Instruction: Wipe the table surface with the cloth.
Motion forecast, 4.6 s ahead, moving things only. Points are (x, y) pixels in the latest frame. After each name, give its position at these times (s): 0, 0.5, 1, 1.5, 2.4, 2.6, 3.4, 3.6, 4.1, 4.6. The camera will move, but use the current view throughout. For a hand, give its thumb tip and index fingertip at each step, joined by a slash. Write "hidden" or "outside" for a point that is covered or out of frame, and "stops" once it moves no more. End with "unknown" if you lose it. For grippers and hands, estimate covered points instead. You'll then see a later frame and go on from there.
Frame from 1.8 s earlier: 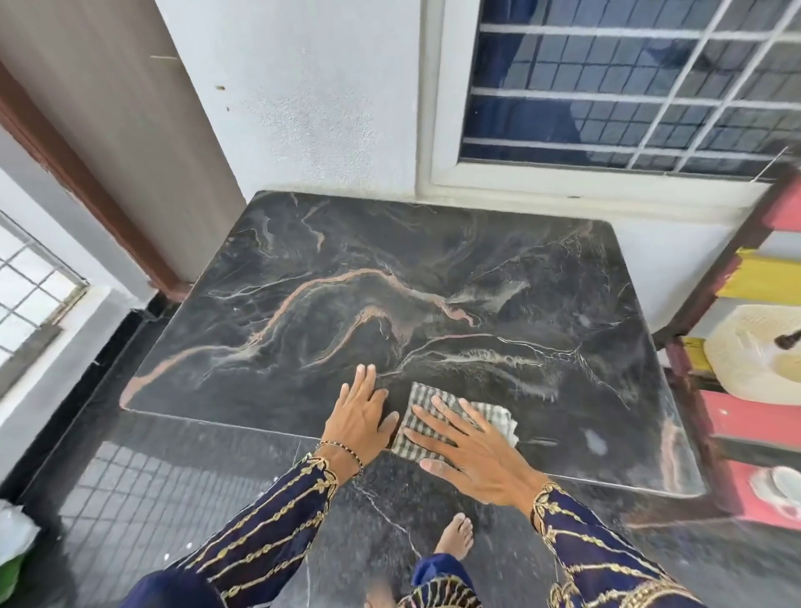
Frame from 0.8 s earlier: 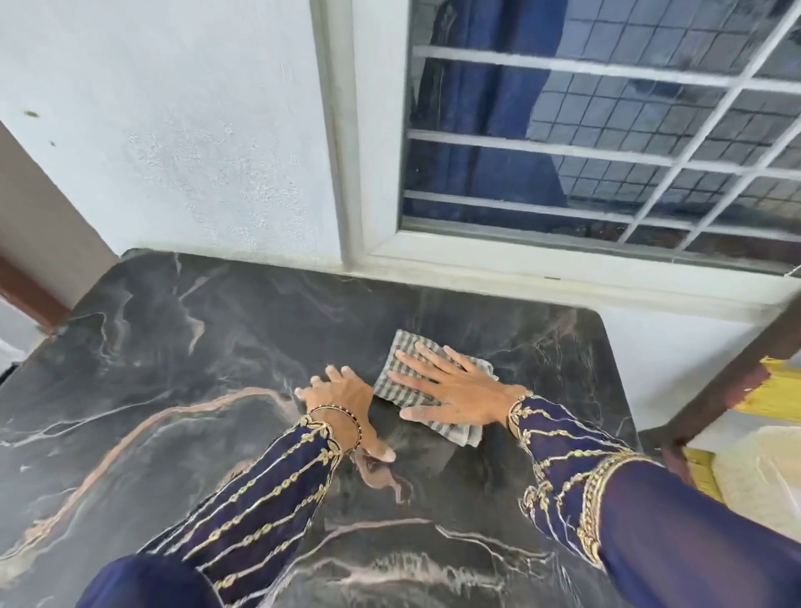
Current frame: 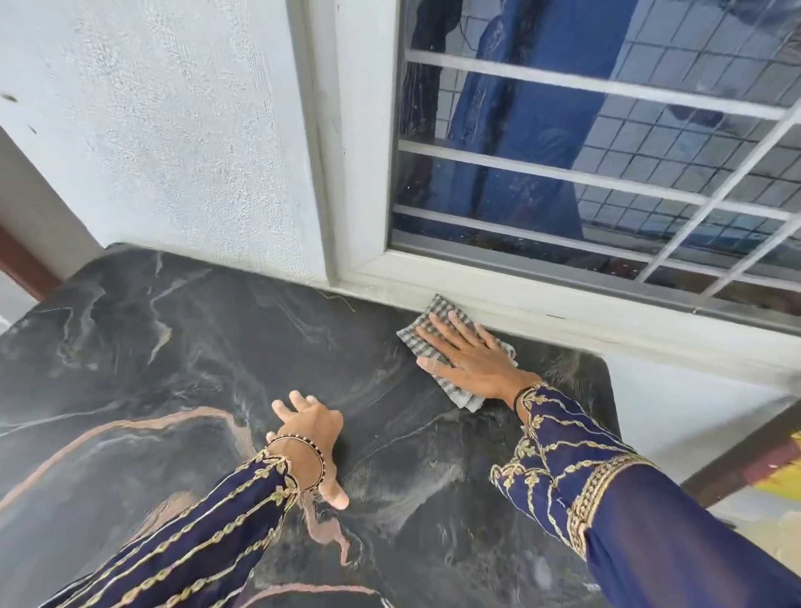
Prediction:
grey checkered cloth: (456, 351) (431, 476) outside outside (511, 420) (506, 370) (558, 394) (559, 454) outside outside
left hand: (344, 501)/(308, 409) (346, 502)/(328, 423) outside outside (469, 491)/(414, 388) (465, 487)/(413, 398) (459, 483)/(415, 405) (470, 483)/(428, 405) outside outside
right hand: (424, 362)/(420, 322) (388, 495)/(383, 441) outside outside (487, 437)/(465, 396) (479, 380)/(466, 348) (525, 399)/(516, 358) (513, 458)/(517, 410) outside outside

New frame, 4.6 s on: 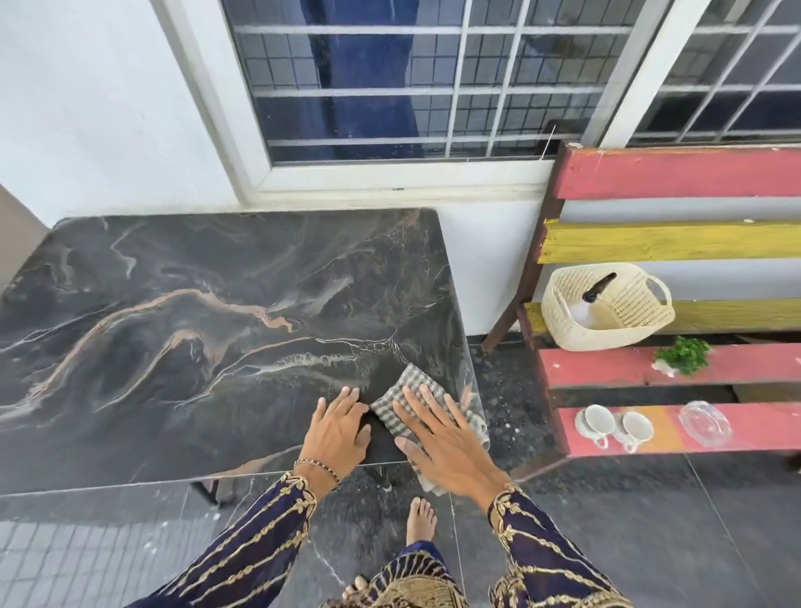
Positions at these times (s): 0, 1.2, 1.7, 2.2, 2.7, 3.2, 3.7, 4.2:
grey checkered cloth: (428, 420) (425, 309) (414, 267) (410, 240) (425, 249) (444, 326) (504, 360) (606, 328)
left hand: (367, 419)/(369, 400) (407, 293)/(388, 269) (405, 294)/(356, 257) (405, 294)/(356, 257) (406, 294)/(357, 257) (413, 300)/(407, 285) (468, 318)/(467, 305) (566, 324)/(560, 310)
right hand: (402, 438)/(397, 398) (418, 299)/(401, 285) (411, 254)/(395, 243) (403, 227)/(391, 214) (412, 232)/(417, 216) (442, 312)/(439, 288) (525, 327)/(518, 321) (643, 292)/(638, 297)

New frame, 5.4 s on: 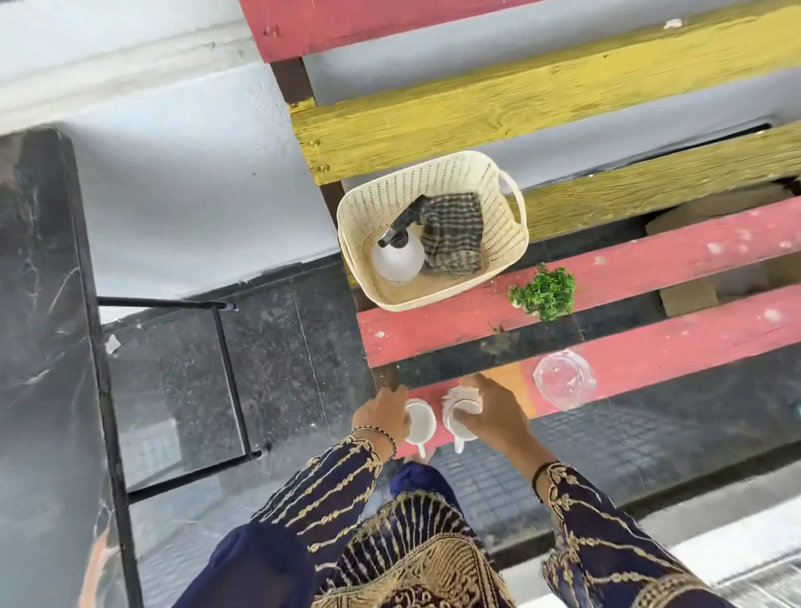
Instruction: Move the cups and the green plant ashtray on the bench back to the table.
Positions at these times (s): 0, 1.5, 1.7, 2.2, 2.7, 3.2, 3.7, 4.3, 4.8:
white cup: (417, 422) outside outside outside outside outside stops
white cup: (462, 414) outside outside outside outside outside stops
left hand: (406, 411)/(403, 393) outside outside outside outside outside outside/(5, 426) (482, 359)/(500, 327) (544, 302)/(570, 294)
right hand: (452, 412)/(465, 384) outside outside outside outside outside (67, 481)/(105, 435) (530, 407)/(559, 374) (537, 397)/(562, 348)

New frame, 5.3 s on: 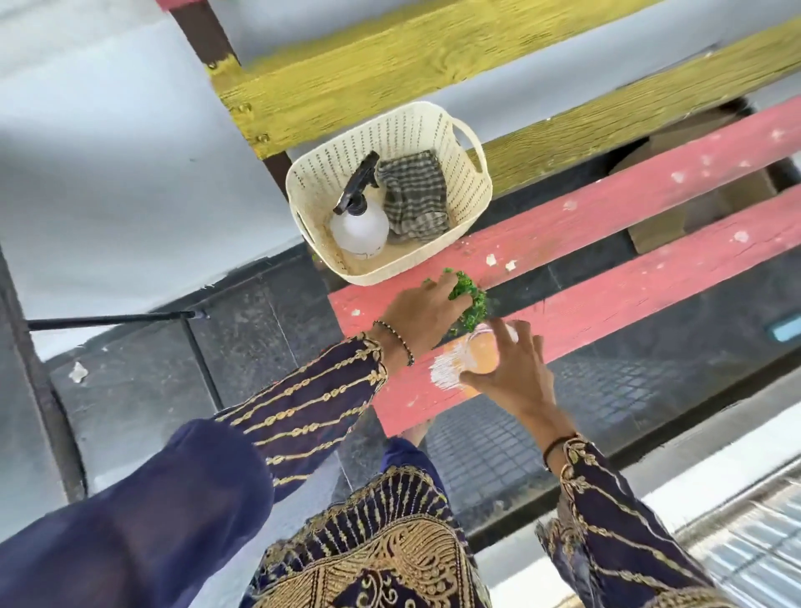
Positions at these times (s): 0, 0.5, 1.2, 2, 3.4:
small green plant: (463, 302) outside outside outside outside
clear glass ashtray: (488, 351) (75, 604) outside outside outside
left hand: (438, 303)/(456, 296) outside outside outside outside
right hand: (459, 374)/(486, 317) outside/(118, 475) outside outside outside

